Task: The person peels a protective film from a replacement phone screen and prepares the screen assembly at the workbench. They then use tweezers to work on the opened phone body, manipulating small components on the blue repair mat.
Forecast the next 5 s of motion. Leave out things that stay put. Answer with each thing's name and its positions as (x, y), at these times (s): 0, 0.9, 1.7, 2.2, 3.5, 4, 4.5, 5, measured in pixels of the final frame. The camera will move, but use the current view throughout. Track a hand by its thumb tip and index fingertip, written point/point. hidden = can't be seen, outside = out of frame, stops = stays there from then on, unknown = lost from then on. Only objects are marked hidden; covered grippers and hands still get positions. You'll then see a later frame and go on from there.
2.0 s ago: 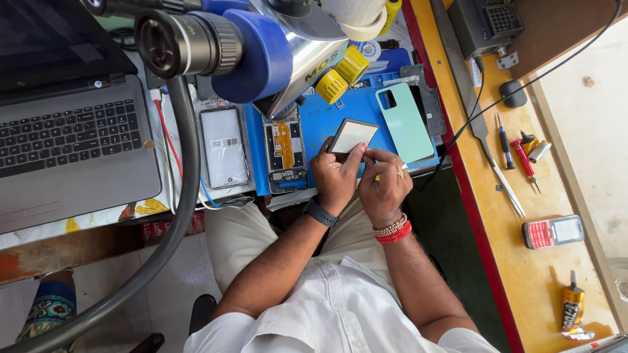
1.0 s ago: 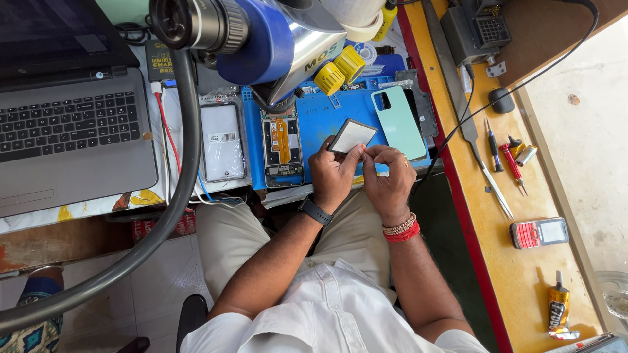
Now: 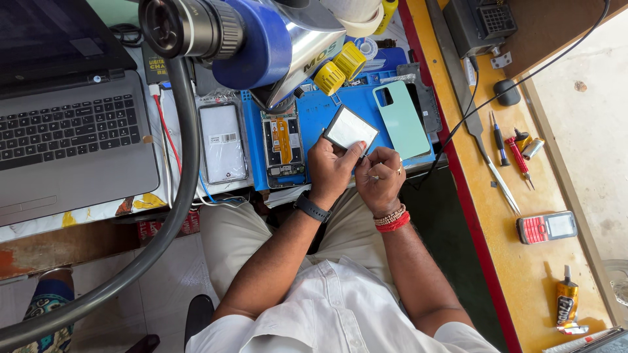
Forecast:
silver phone battery with black edges: (351, 130) (353, 133) (354, 134) (354, 134) (351, 141) (343, 152) (331, 166) (357, 181)
left hand: (364, 138)/(359, 130) (366, 140)/(358, 133) (365, 144)/(359, 135) (365, 145)/(357, 135) (352, 150)/(356, 132) (335, 150)/(354, 132) (306, 139)/(352, 146) (343, 155)/(378, 143)
right hand: (359, 148)/(372, 158) (366, 155)/(370, 153) (368, 154)/(369, 157) (370, 155)/(368, 158) (373, 169)/(385, 167) (386, 171)/(394, 169) (381, 195)/(392, 196) (388, 211)/(384, 205)

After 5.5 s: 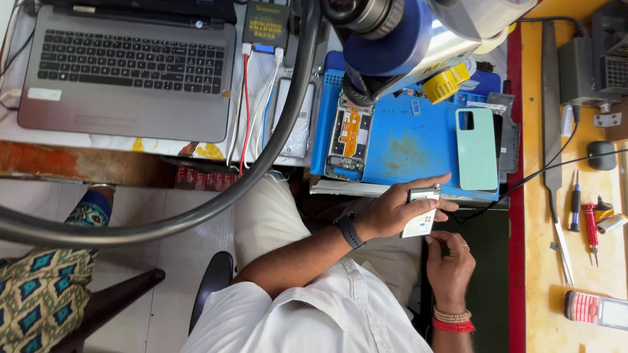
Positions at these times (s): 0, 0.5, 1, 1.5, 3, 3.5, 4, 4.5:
silver phone battery with black edges: (421, 213) (419, 207) (376, 145) (398, 136) (426, 134) (418, 134) stops
opened phone body with orange flex cable: (350, 133) (350, 133) (350, 133) (350, 133) (350, 133) (344, 126) (343, 122) (345, 127)
left hand: (431, 202)/(448, 178) (407, 185)/(391, 163) (343, 125)/(328, 124) (346, 118)/(331, 119) (365, 186)/(328, 134) (359, 181)/(307, 140) (362, 183)/(307, 137) (358, 185)/(315, 142)
right hand: (432, 237)/(436, 237) (425, 219)/(420, 211) (388, 144)/(382, 145) (377, 136)/(395, 119) (416, 146)/(440, 132) (325, 134)/(377, 106) (326, 129)/(368, 109) (333, 142)/(382, 100)

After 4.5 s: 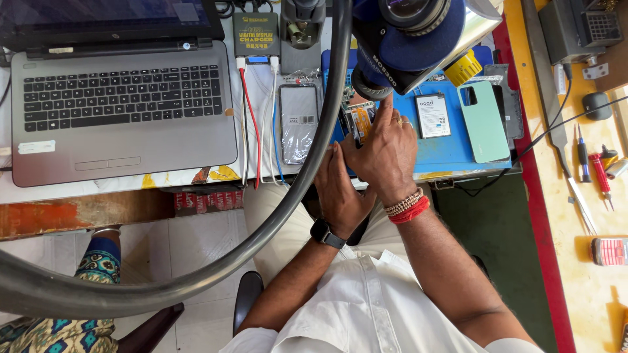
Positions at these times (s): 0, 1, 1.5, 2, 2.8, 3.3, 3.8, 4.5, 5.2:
opened phone body with orange flex cable: (361, 122) (439, 116) stops
phone mid-frame with camera lens cover: hidden (371, 137) (371, 137) (400, 132) (376, 131) (385, 134) (384, 124) stops
metal tweezers: (582, 206) (582, 206) (582, 206) (582, 206) (582, 206) (582, 206) (582, 206) (605, 202) (444, 171)
left hand: (382, 176)/(335, 141) (373, 176)/(376, 171) (380, 174)/(386, 168) (390, 178)/(381, 156) (366, 157)/(348, 127) (393, 174)/(377, 106) (395, 139)/(378, 121) (361, 88)/(357, 89) (402, 163)/(384, 95)
right hand: (350, 138)/(393, 88) (427, 132)/(482, 85) (417, 144)/(422, 137) (420, 158)/(422, 149) (398, 176)/(405, 160) (488, 192)/(493, 187) (601, 213)/(604, 210) (610, 221)/(598, 226) (426, 161)/(438, 160)

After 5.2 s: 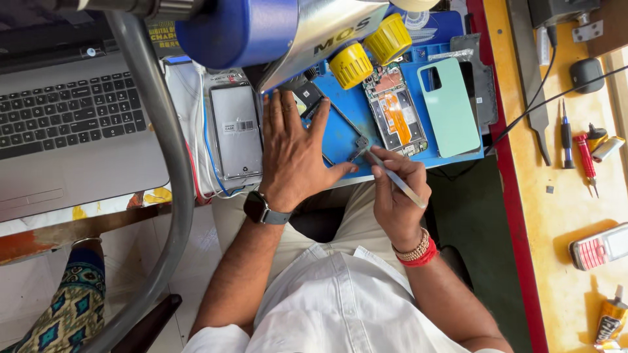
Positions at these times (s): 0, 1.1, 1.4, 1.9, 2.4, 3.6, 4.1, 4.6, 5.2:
phone mid-frame with camera lens cover: (329, 126) (332, 131) (331, 131) (331, 130) (332, 130) (328, 126) (327, 128) (336, 141) (336, 144)
metal tweezers: (396, 178) (392, 179) (392, 180) (390, 182) (396, 170) (382, 165) (389, 159) (383, 183) (382, 200)
left hand: (354, 168)/(324, 93) (353, 176)/(339, 106) (351, 176)/(339, 106) (350, 173)/(339, 105) (352, 176)/(339, 106) (350, 174)/(339, 105) (350, 174)/(337, 102) (351, 201)/(337, 122) (358, 206)/(342, 123)
right hand: (377, 167)/(390, 165) (372, 160)/(382, 163) (371, 157)/(379, 161) (370, 155)/(377, 160) (373, 151)/(383, 153) (358, 141)/(364, 143) (367, 140)/(377, 143) (372, 169)/(378, 162) (368, 178)/(375, 182)

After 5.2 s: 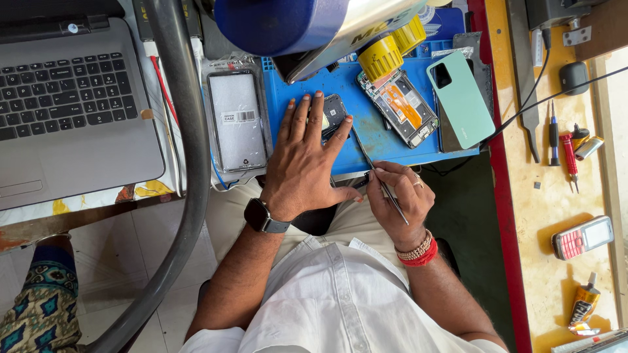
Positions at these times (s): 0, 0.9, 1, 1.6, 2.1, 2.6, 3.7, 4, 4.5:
metal tweezers: (388, 193) (400, 187) (408, 184) (379, 144) (349, 123) (360, 118) (377, 113) (375, 109) (373, 115)
left hand: (361, 199)/(348, 116) (360, 196)/(347, 105) (362, 182)/(337, 96) (331, 144)/(325, 123) (329, 143)/(321, 126) (329, 140)/(322, 121) stops
right hand: (373, 171)/(381, 175) (380, 164)/(389, 165) (385, 164)/(397, 165) (355, 133)/(362, 127) (327, 118)/(328, 111) (333, 111)/(336, 105) (347, 101)/(353, 100) stops

